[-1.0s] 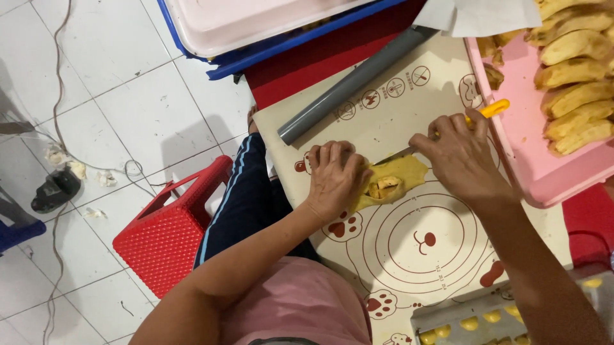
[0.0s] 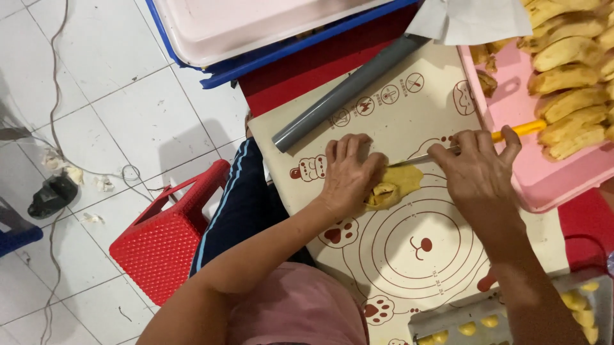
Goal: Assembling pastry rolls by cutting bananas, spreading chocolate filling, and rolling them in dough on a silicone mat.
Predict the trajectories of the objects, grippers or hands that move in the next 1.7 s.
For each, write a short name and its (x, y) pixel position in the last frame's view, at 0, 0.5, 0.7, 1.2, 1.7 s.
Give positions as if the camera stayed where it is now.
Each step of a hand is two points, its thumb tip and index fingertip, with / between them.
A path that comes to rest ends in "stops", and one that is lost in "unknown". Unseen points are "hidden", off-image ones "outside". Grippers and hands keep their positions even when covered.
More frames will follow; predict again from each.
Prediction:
knife with yellow-orange handle: (464, 146) (461, 148) (449, 139) (403, 117) (402, 93)
left hand: (372, 185)/(381, 161) (386, 167)/(381, 163) (371, 174)/(364, 163) (359, 173)/(350, 160) (362, 181)/(356, 175)
right hand: (454, 157)/(437, 155) (455, 156)/(438, 153) (447, 156)/(422, 142) (398, 120)/(381, 113) (386, 167)/(388, 166)

